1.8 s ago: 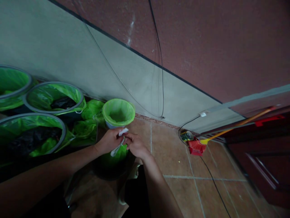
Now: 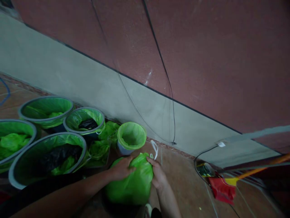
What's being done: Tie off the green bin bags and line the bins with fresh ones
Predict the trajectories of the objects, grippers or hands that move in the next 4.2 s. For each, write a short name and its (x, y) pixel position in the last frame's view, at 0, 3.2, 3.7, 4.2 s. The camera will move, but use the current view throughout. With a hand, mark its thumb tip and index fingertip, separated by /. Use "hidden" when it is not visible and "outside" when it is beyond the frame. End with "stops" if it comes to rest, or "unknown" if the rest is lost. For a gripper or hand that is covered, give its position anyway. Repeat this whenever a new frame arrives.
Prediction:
filled green bin bag with white drawstring: (131, 182) (109, 124) stops
empty green bin bag: (98, 151) hidden hidden (162, 161)
left hand: (136, 164)/(140, 160) (121, 137)/(125, 140) (117, 139)/(121, 135) (122, 152)/(120, 156)

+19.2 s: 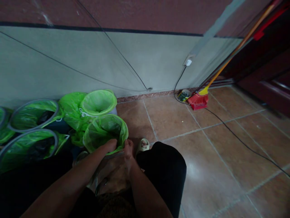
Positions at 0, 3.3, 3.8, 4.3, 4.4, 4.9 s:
empty green bin bag: (105, 134) (101, 140) (106, 143) (104, 143) stops
left hand: (115, 147)/(117, 148) (108, 117)/(111, 117) (102, 122)/(103, 117) (100, 123)/(102, 120) (101, 122)/(104, 122) (97, 123)/(100, 124)

